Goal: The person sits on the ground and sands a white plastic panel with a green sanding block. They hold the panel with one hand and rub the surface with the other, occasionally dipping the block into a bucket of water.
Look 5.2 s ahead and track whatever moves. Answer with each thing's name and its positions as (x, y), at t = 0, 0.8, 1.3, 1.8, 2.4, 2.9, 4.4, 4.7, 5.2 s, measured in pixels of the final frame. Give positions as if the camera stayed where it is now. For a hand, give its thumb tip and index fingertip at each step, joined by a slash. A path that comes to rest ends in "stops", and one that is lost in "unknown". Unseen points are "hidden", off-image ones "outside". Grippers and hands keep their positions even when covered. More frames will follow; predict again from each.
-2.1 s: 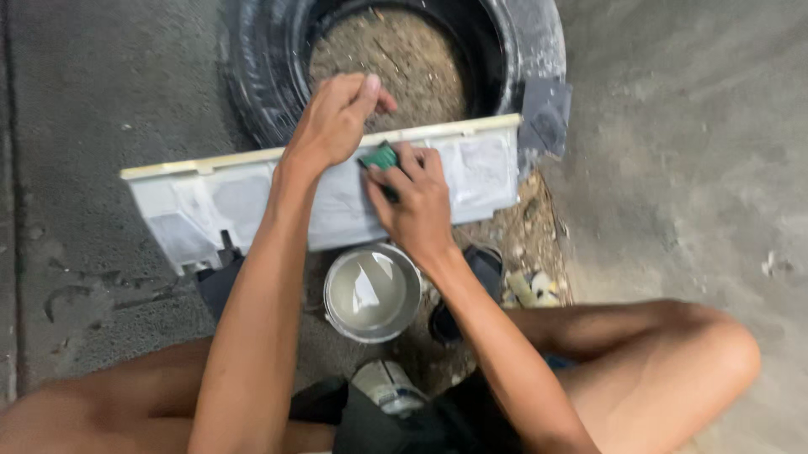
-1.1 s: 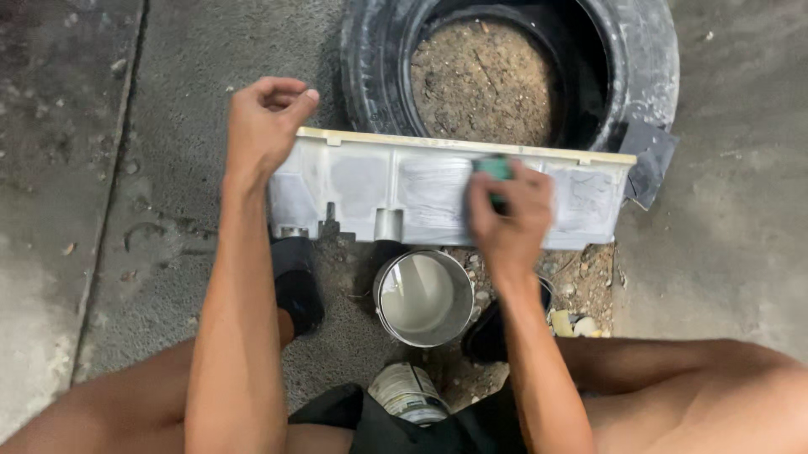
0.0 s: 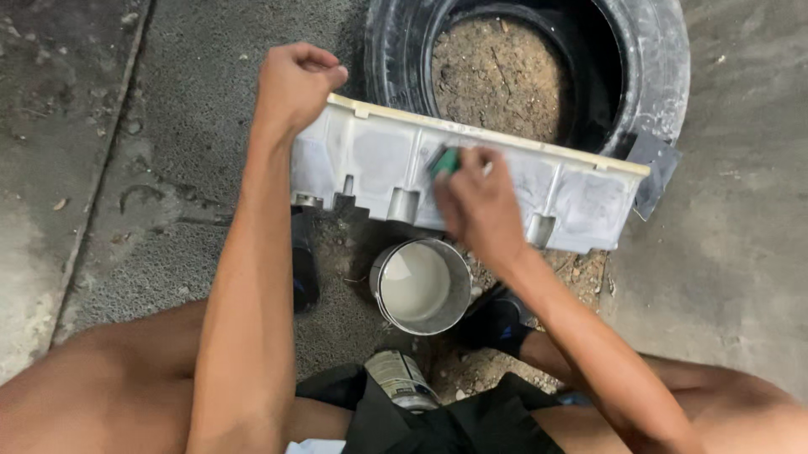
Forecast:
white plastic panel: (462, 180) (463, 182) (452, 175) (448, 175) (468, 177) (504, 197) (541, 210) (534, 201) (523, 164)
green sanding block: (444, 164) (422, 191) (439, 160) (451, 175) (461, 194) (511, 238) (586, 218) (575, 200) (496, 166)
left hand: (343, 73)/(334, 66) (339, 86)/(334, 70) (425, 112)/(408, 93) (442, 133)/(421, 112) (493, 150)/(459, 122) (529, 175)/(535, 170) (561, 190)/(548, 161) (507, 163)/(467, 108) (507, 121)/(452, 65)
right hand: (435, 206)/(437, 194) (428, 206)/(426, 193) (441, 178)/(441, 145) (446, 196)/(448, 152) (459, 215)/(458, 177) (512, 262)/(513, 235) (575, 240)/(603, 203) (564, 217)/(588, 183) (500, 179)/(503, 135)

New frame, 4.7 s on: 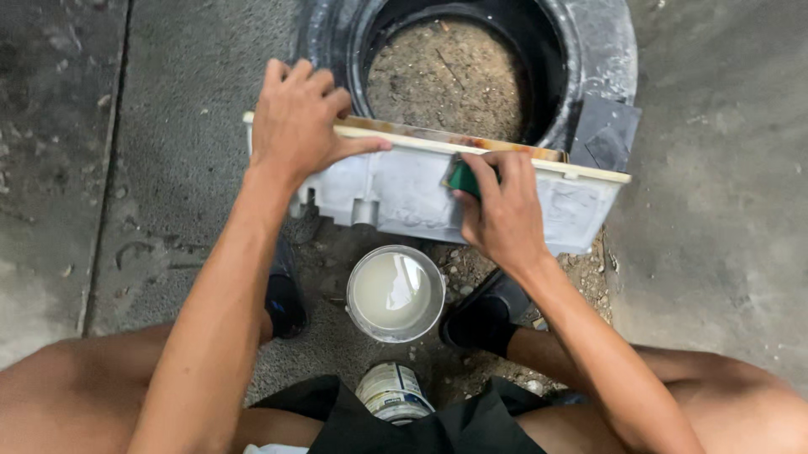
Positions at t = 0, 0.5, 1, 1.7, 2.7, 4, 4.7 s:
white plastic panel: (432, 187) (412, 152) (411, 120) (411, 112) (414, 101) (414, 96) (422, 106)
green sanding block: (463, 178) (384, 166) (392, 141) (399, 110) (413, 119) (489, 119) (508, 172)
left hand: (387, 154)/(336, 108) (381, 112)/(321, 70) (388, 74)/(320, 49) (393, 53)/(327, 17) (397, 43)/(329, 11) (398, 42)/(333, 9) (401, 56)/(341, 28)
right hand: (462, 197)/(465, 156) (375, 171)/(355, 126) (395, 147)/(358, 98) (397, 120)/(377, 79) (412, 140)/(385, 94) (460, 130)/(455, 96) (467, 153)/(476, 140)

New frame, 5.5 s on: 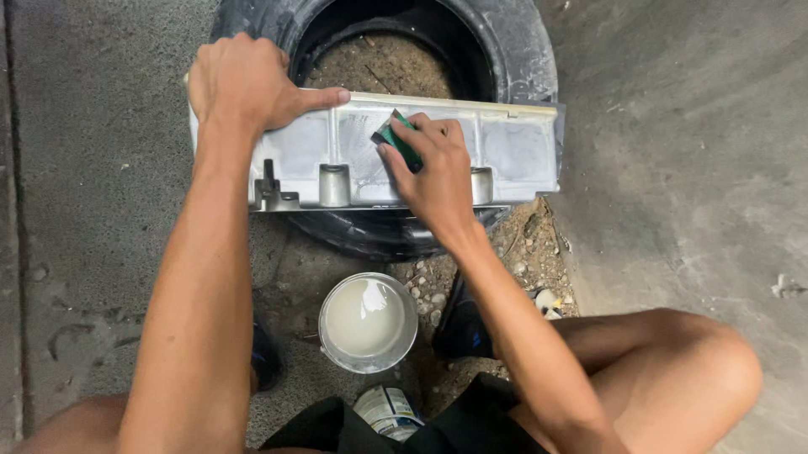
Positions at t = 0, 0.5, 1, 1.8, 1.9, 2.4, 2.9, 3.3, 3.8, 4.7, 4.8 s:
white plastic panel: (376, 149) (380, 151) (391, 156) (406, 164) (402, 164) (400, 165) (393, 170) (394, 171) (392, 166) (378, 182) (376, 180)
green sanding block: (399, 139) (397, 149) (397, 149) (428, 194) (427, 200) (416, 204) (389, 222) (413, 220) (245, 217) (184, 50) (207, 41)
left hand: (341, 103)/(271, 86) (345, 106)/(276, 86) (375, 100)/(329, 105) (456, 209)/(440, 187) (457, 220)/(447, 198) (439, 225)/(430, 212) (419, 235)/(412, 226) (435, 235)/(426, 221) (285, 204)/(261, 205) (189, 14)/(169, 16) (220, 8)/(196, 5)
right hand: (377, 161)/(386, 133) (466, 73)/(479, 71) (472, 77)/(498, 109) (487, 96)/(507, 130) (486, 97)/(505, 125) (483, 99)/(507, 134) (477, 106)/(501, 134) (478, 107)/(503, 137) (482, 103)/(498, 121) (448, 175)/(486, 218) (446, 177)/(477, 217)

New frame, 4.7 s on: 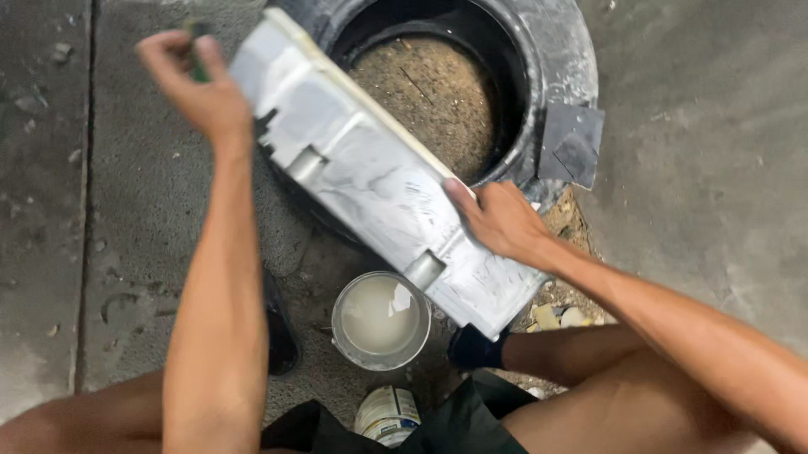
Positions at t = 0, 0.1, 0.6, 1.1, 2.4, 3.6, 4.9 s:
white plastic panel: (379, 183) (379, 181) (384, 192) (388, 184) (391, 196) (371, 193) (371, 193)
green sanding block: (198, 50) (216, 41) (210, 47) (226, 114) (332, 207) (338, 226) (334, 228)
left hand: (196, 16)/(177, 18) (225, 10)/(202, 7) (222, 24)/(198, 17) (245, 97)/(222, 84) (345, 212)/(327, 186) (357, 232)/(340, 222) (353, 232)/(334, 226)
right hand: (446, 180)/(487, 227) (444, 182)/(479, 225) (346, 111)/(372, 117) (369, 87)/(382, 116) (387, 136)/(384, 101) (394, 397)/(394, 393) (404, 307)/(375, 279)

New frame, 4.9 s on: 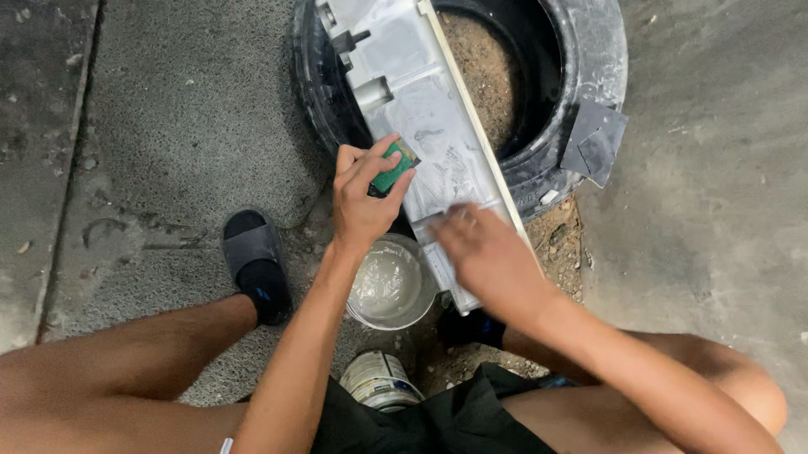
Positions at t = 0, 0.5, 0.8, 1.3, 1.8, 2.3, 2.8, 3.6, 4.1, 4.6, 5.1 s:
white plastic panel: (427, 139) (430, 138) (428, 135) (430, 136) (434, 141) (437, 147) stops
green sanding block: (393, 166) (396, 165) (396, 163) (396, 164) (382, 132) (393, 138) (400, 136) (416, 193) (402, 160) (394, 154) (395, 158)
left hand: (410, 174)/(396, 164) (412, 173)/(398, 161) (412, 174)/(398, 161) (412, 171)/(398, 159) (400, 146)/(390, 117) (404, 147)/(392, 118) (415, 143)/(407, 130) (417, 195)/(416, 172) (406, 167)/(403, 140) (407, 157)/(392, 144) (412, 153)/(401, 153)
right hand: (456, 251)/(434, 220) (442, 196)/(447, 149) (464, 218)/(456, 177) (407, 80)/(412, 29) (419, 92)/(422, 37) (422, 93)/(426, 41) (423, 94)/(428, 40) (421, 92)/(425, 39) (421, 93)/(427, 41) stops

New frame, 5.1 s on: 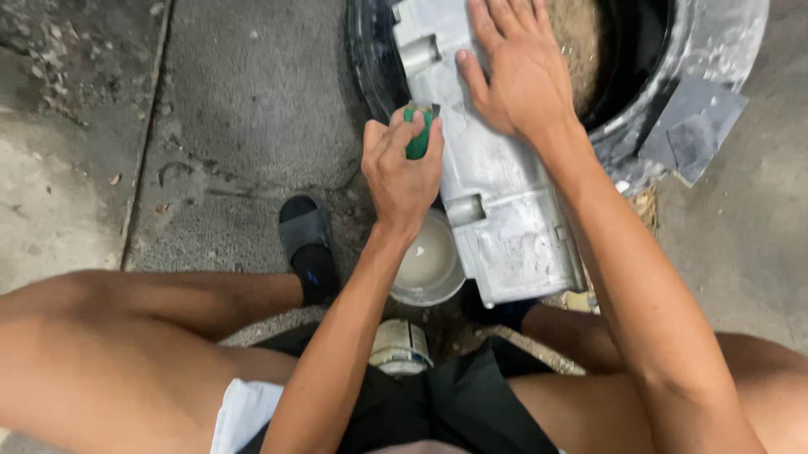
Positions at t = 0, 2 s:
left hand: (439, 126)/(427, 126) (436, 140)/(428, 109)

